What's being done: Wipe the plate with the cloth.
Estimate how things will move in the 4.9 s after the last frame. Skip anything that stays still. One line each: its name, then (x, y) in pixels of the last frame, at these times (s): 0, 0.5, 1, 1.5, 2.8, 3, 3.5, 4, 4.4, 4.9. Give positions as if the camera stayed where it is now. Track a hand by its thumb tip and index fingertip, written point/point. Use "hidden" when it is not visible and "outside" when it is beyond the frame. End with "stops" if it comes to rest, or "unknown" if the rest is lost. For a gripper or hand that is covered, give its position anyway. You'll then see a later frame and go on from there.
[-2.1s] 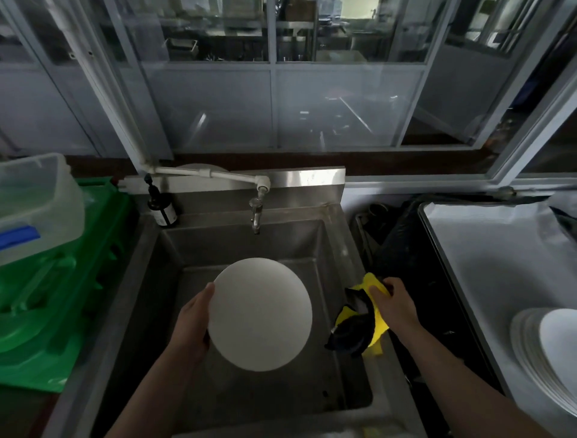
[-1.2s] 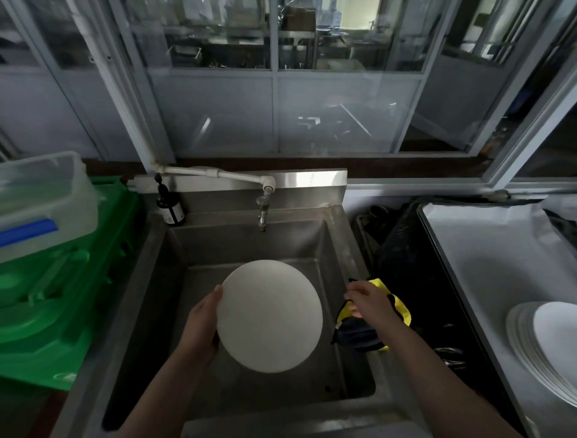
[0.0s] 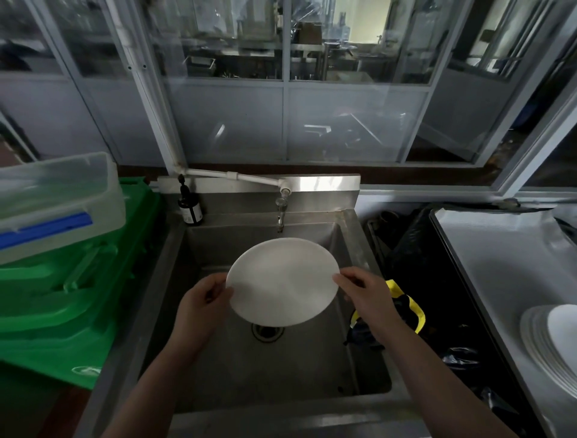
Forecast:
white round plate: (283, 282) (285, 270) (285, 271) (292, 276) (281, 304) (276, 302) (276, 309) (278, 311) (285, 309) (288, 306)
yellow and dark gray cloth: (392, 314) (392, 314) (392, 314) (392, 314) (392, 314) (392, 314) (393, 302) (392, 311) (364, 295) (356, 291)
left hand: (231, 290)/(238, 278) (230, 285)/(240, 277) (232, 279)/(239, 264) (232, 265)/(234, 255) (237, 272)/(254, 281) (235, 272)/(253, 282) (236, 278)/(253, 288) (230, 282)/(250, 288) (235, 279)/(258, 286) (244, 270)/(264, 281)
right hand: (335, 275)/(333, 276) (343, 270)/(336, 269) (336, 266)/(326, 261) (341, 277)/(337, 263) (354, 311)/(350, 303) (358, 329)/(362, 296) (376, 337)/(366, 306) (376, 327)/(373, 319) (370, 302)/(373, 296) (341, 278)/(341, 264)

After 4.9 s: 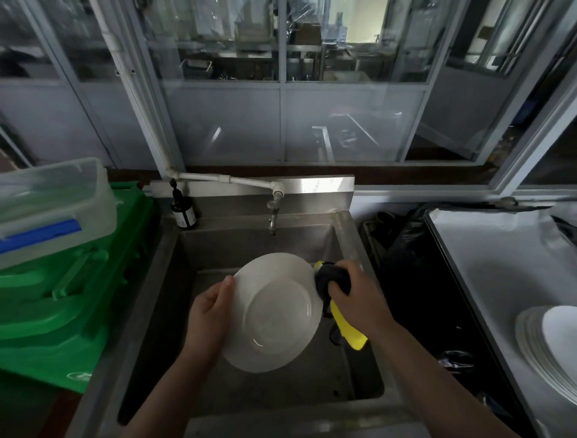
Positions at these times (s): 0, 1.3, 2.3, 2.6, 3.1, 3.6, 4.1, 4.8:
white round plate: (273, 312) (257, 286) (263, 312) (268, 321) (265, 295) (257, 298) (245, 290) (266, 291)
yellow and dark gray cloth: (337, 298) (312, 332) (284, 286) (286, 289) (301, 300) (300, 311) (300, 332) (295, 327)
left hand: (229, 276)/(250, 287) (202, 260)/(225, 274) (249, 271)/(260, 289) (251, 278)/(264, 295) (220, 264)/(243, 278) (204, 273)/(227, 279) (188, 276)/(206, 287) (215, 263)/(236, 284)
right hand: (329, 283)/(329, 268) (311, 298)/(311, 291) (270, 271)/(270, 259) (272, 270)/(272, 262) (291, 290)/(291, 280) (292, 301)/(291, 291) (288, 319)/(288, 309) (284, 312)/(285, 301)

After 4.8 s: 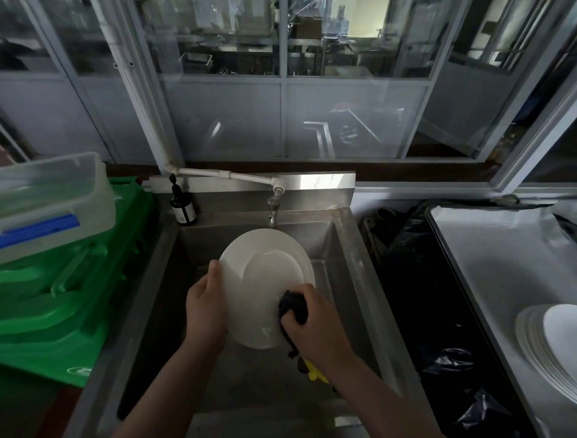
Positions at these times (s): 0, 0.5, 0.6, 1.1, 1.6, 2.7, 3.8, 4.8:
white round plate: (266, 288) (280, 305) (280, 306) (275, 322) (277, 325) (263, 300) (281, 297) (284, 331)
yellow and dark gray cloth: (296, 325) (302, 322) (303, 318) (304, 313) (293, 304) (287, 333) (291, 328) (321, 306)
left hand: (215, 259)/(236, 281) (242, 264)/(252, 292) (245, 266)/(254, 293) (259, 282)/(266, 305) (250, 286)/(261, 311) (208, 277)/(230, 284) (236, 267)/(248, 298) (268, 291)/(267, 318)
right hand: (285, 309)/(286, 298) (289, 285)/(295, 273) (289, 279)/(296, 268) (293, 264)/(297, 257) (284, 295)/(280, 281) (279, 344)/(277, 321) (282, 303)/(281, 293) (313, 258)/(312, 258)

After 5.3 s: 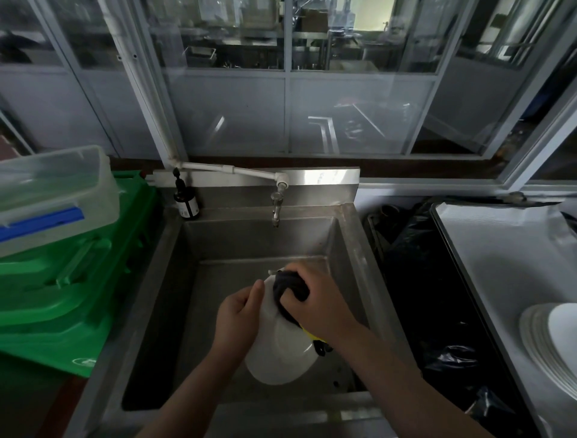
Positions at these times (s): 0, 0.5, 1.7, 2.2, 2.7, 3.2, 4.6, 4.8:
white round plate: (280, 331) (284, 317) (282, 288) (282, 310) (297, 324) (294, 302) (286, 299) (286, 289)
yellow and dark gray cloth: (291, 298) (278, 323) (276, 334) (300, 321) (304, 295) (285, 314) (297, 334) (305, 326)
left hand: (259, 282)/(263, 309) (241, 276)/(251, 304) (240, 275)/(257, 296) (261, 283)/(267, 308) (278, 293)/(279, 318) (260, 290)/(278, 303) (259, 296)/(276, 306) (248, 290)/(268, 296)
right hand: (284, 292)/(279, 279) (272, 324)/(269, 311) (267, 332)/(271, 322) (287, 278)/(291, 275) (290, 266)/(289, 259) (278, 311)/(277, 295) (290, 288)/(290, 274) (298, 303)/(299, 286)

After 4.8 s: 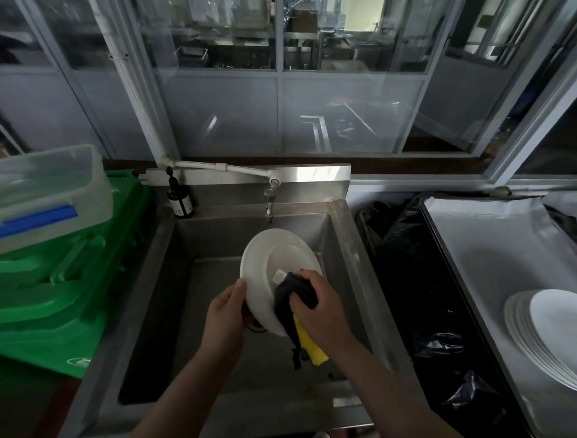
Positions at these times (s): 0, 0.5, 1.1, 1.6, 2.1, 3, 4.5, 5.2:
white round plate: (279, 280) (283, 271) (291, 264) (295, 259) (302, 261) (294, 270) (444, 327) outside
yellow and dark gray cloth: (297, 313) (322, 315) (362, 304) (372, 308) (373, 310) (382, 309) stops
left hand: (241, 281)/(261, 287) (240, 275)/(258, 274) (242, 264)/(260, 261) (247, 255)/(265, 251) (254, 253)/(272, 252) (244, 260)/(265, 264) (430, 294)/(443, 291) (555, 306)/(534, 296)
right hand: (290, 293)/(291, 276) (320, 298)/(319, 282) (374, 278)/(380, 267) (398, 294)/(411, 293) (401, 299)/(415, 286) (339, 255)/(326, 258) (499, 310)/(482, 304) outside

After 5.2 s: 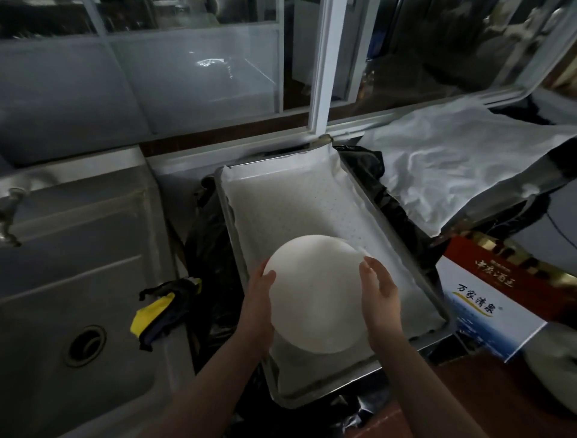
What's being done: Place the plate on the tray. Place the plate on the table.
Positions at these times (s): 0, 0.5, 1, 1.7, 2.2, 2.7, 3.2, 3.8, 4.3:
white round plate: (317, 294) (335, 288) (337, 286) (325, 283) stops
yellow and dark gray cloth: (164, 312) (164, 312) (164, 312) (164, 312) (168, 303) (165, 310) (166, 312) (127, 300) (126, 281)
left hand: (276, 268)/(278, 257) (296, 269)/(288, 255) (301, 273)/(287, 254) (252, 293)/(251, 265) (159, 327)/(158, 313) (145, 327)/(142, 319) (131, 326)/(131, 323) (70, 316)/(59, 316) (13, 312)/(10, 309)
right hand: (365, 260)/(364, 254) (377, 263)/(369, 261) (372, 261)/(370, 258) (310, 277)/(319, 254) (193, 301)/(190, 278) (188, 309)/(172, 303) (181, 297)/(181, 293) (101, 255)/(107, 254) (95, 207)/(102, 209)

